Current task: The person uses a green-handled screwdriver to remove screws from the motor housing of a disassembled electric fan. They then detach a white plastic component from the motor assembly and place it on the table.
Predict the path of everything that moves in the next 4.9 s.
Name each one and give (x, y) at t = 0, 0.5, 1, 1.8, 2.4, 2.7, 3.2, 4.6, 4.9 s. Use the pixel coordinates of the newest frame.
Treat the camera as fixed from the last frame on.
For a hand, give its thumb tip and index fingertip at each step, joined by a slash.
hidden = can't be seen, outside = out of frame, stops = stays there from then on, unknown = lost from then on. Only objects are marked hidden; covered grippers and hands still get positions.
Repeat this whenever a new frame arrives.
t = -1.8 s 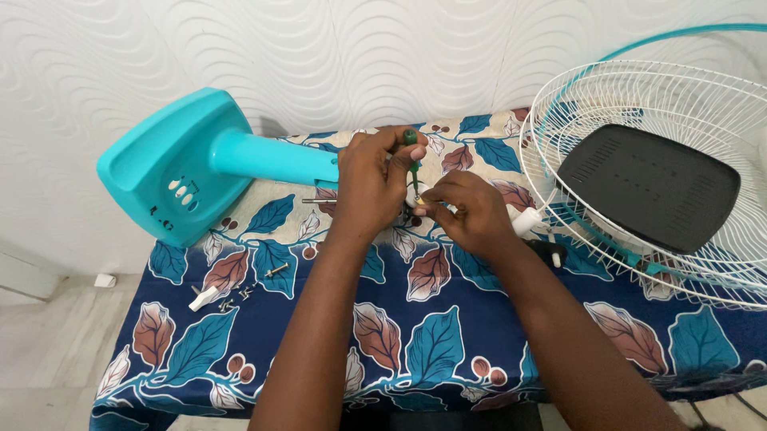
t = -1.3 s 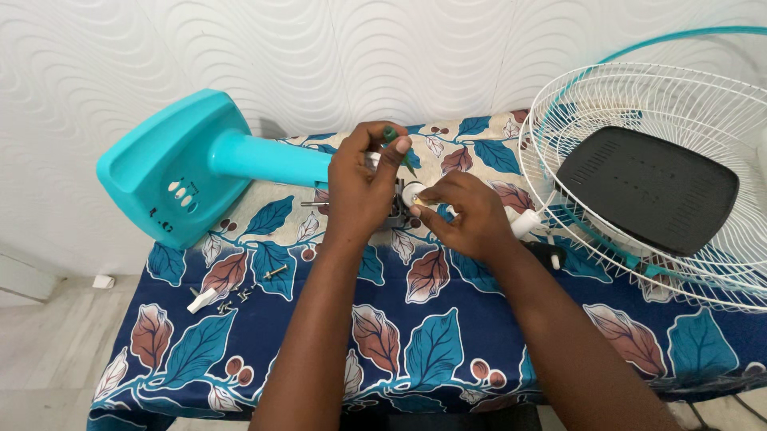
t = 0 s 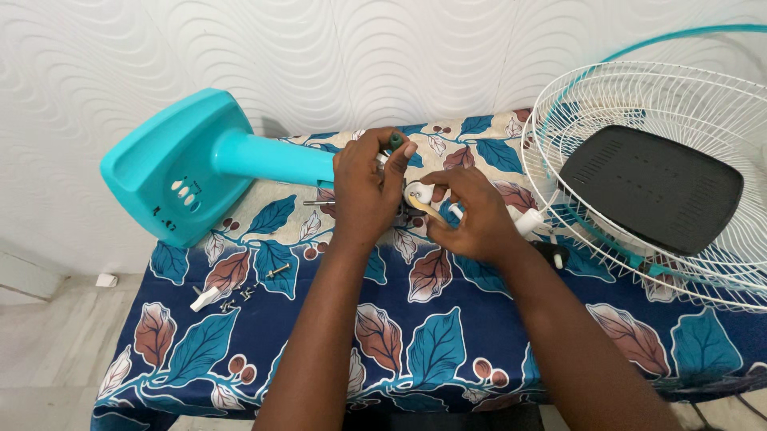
green-handled screwdriver: (397, 141) (395, 142) (427, 170) (458, 195) (467, 188) (458, 195) (453, 195) (450, 202) (439, 211)
grey fan motor with black gearbox: (406, 206) (405, 207) (398, 205) (386, 203) (384, 199) (382, 199) (380, 196) stops
teal fan base with stand: (200, 165) (200, 165) (200, 165) (200, 165) (204, 165) (206, 166) (209, 166) (232, 167) (234, 167)
white plastic pivot bracket: hidden hidden hidden (375, 174) (370, 154) (370, 150) (371, 149) (396, 159) (395, 151)
left hand: (414, 146)/(400, 141) (413, 146)/(400, 144) (438, 179)/(438, 160) (401, 191)/(357, 150) (364, 185)/(324, 160) (355, 187)/(339, 182) (413, 218)/(339, 169) (378, 198)/(342, 176) (373, 196)/(343, 176)
right hand: (429, 223)/(424, 181) (437, 222)/(428, 199) (432, 209)/(437, 169) (437, 192)/(435, 185) (436, 188)/(454, 170) (437, 191)/(446, 177) (436, 199)/(442, 175) (426, 202)/(433, 187) (407, 217)/(428, 204)

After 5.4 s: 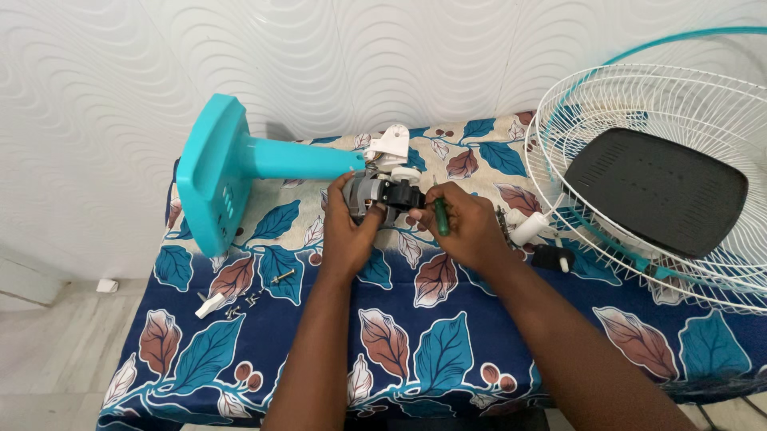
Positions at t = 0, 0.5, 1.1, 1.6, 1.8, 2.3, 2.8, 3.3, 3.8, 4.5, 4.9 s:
grey fan motor with black gearbox: (381, 194) (385, 192) (386, 192) (390, 187) (395, 186) (393, 192) (393, 186) (392, 181) stops
teal fan base with stand: (234, 171) (228, 170) (214, 168) (218, 172) (212, 173) stops
white plastic pivot bracket: (391, 142) (384, 133) (340, 153) (340, 155) (337, 163) (330, 178) (329, 191) (333, 198) stops
left hand: (378, 207)/(352, 173) (386, 211)/(358, 168) (405, 218)/(356, 178) (406, 230)/(368, 183) (392, 207)/(373, 181) (381, 204)/(367, 200) (382, 195)/(374, 197) (399, 210)/(381, 223) (394, 208)/(378, 225) (391, 226)/(382, 227) (391, 228)/(382, 227)
right hand: (413, 214)/(429, 203) (430, 209)/(429, 190) (417, 222)/(429, 191) (409, 222)/(419, 186) (415, 220)/(422, 183) (404, 236)/(407, 200) (407, 228)/(411, 192) (413, 219)/(421, 197) (411, 220)/(414, 188) (411, 213)/(418, 192) (412, 214)/(418, 190)

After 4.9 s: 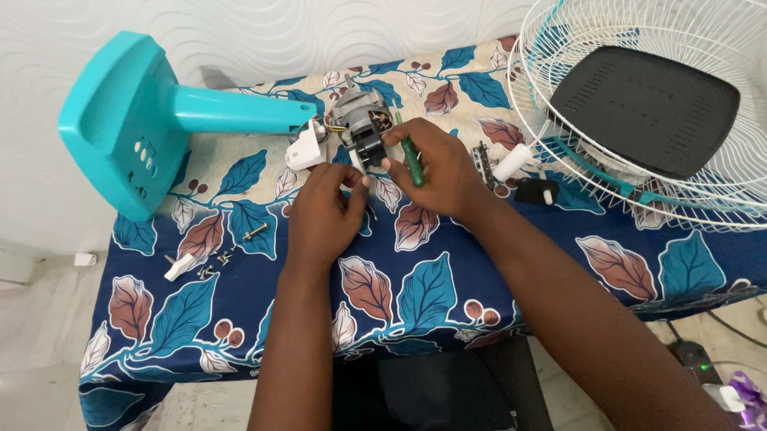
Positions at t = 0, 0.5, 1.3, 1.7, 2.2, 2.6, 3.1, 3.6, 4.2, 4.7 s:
left hand: (367, 182)/(357, 182) (367, 182)/(358, 182) (370, 181)/(361, 183) (370, 183)/(360, 182) (361, 175)/(350, 178) (340, 188)/(333, 185) (269, 214)/(261, 210) (210, 251)/(217, 237) (217, 255)/(219, 248) (260, 205)/(254, 203)
right hand: (387, 165)/(392, 138) (384, 173)/(390, 145) stops

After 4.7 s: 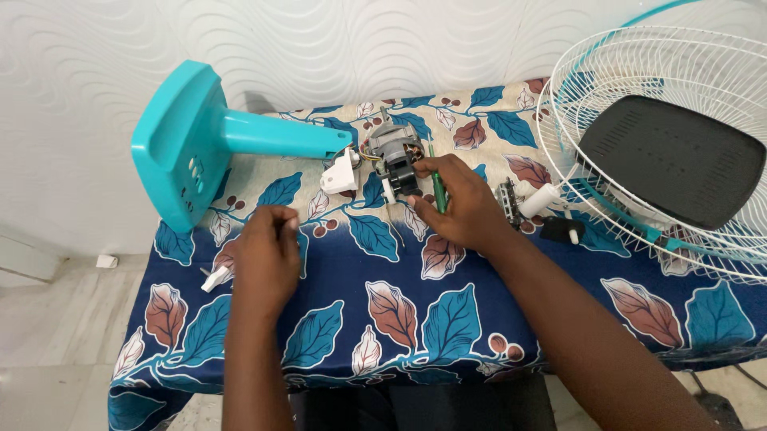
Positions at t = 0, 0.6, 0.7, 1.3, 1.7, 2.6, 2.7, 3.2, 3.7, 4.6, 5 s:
green-handled screwdriver: (437, 187) (437, 191) (438, 189) (447, 181) (447, 182) (452, 179) (450, 179) stops
left hand: (293, 221)/(288, 218) (390, 174)/(388, 165) (389, 175)/(389, 166) (409, 178)/(405, 167) (410, 177)/(405, 168) (408, 182)/(404, 170) (409, 183)/(404, 169) (410, 174)/(405, 168) (406, 173)/(401, 171) (404, 171)/(398, 166) (404, 169)/(401, 164)
right hand: (413, 203)/(419, 167) (412, 198)/(422, 174) (418, 197)/(425, 172) (420, 183)/(425, 165) (418, 183)/(422, 170) (421, 184)/(430, 157) (419, 185)/(430, 159) (420, 186)/(424, 165) (420, 186)/(423, 165) (425, 190)/(421, 171) (426, 179)/(423, 161)

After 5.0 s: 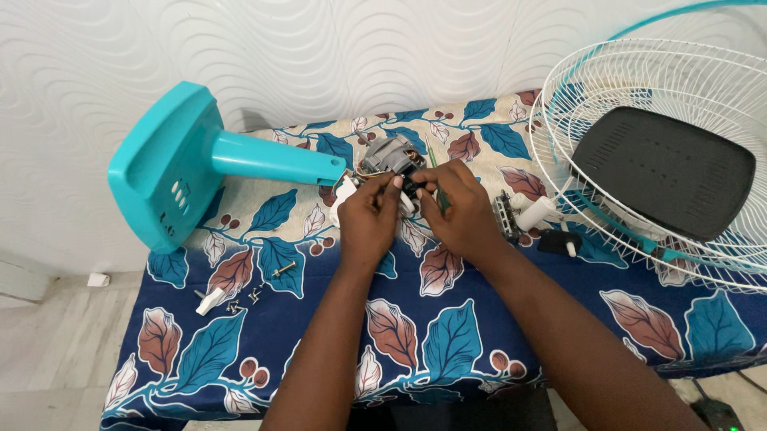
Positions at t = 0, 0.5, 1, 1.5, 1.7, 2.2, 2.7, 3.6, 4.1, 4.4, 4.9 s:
right hand: (420, 193)/(416, 176) (422, 202)/(417, 181) (421, 199)/(428, 188) (431, 206)/(428, 190) (433, 205)/(442, 195) (434, 207)/(449, 206) (426, 211)/(441, 215) (431, 217)/(435, 202) (423, 206)/(430, 193) (424, 212)/(437, 202) (416, 208)/(425, 199)

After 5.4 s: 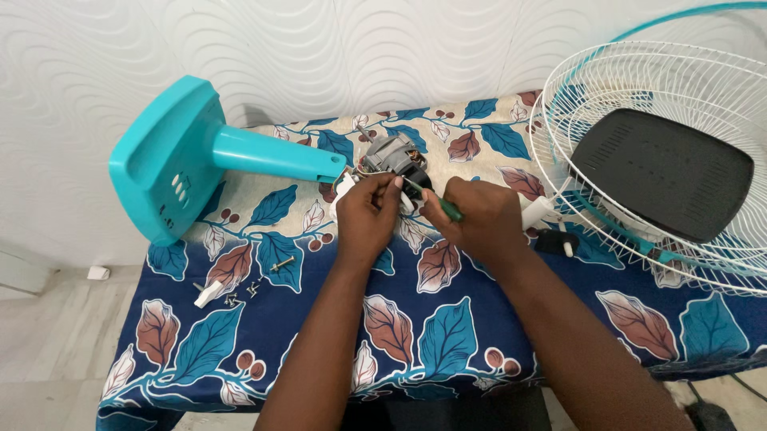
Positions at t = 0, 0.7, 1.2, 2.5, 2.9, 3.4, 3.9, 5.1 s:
right hand: (425, 197)/(452, 207) (423, 197)/(453, 206) (421, 205)/(435, 197) (413, 210)/(427, 200) (419, 200)/(452, 214) (421, 210)/(432, 198) (420, 198)/(441, 204) (417, 212)/(428, 195)

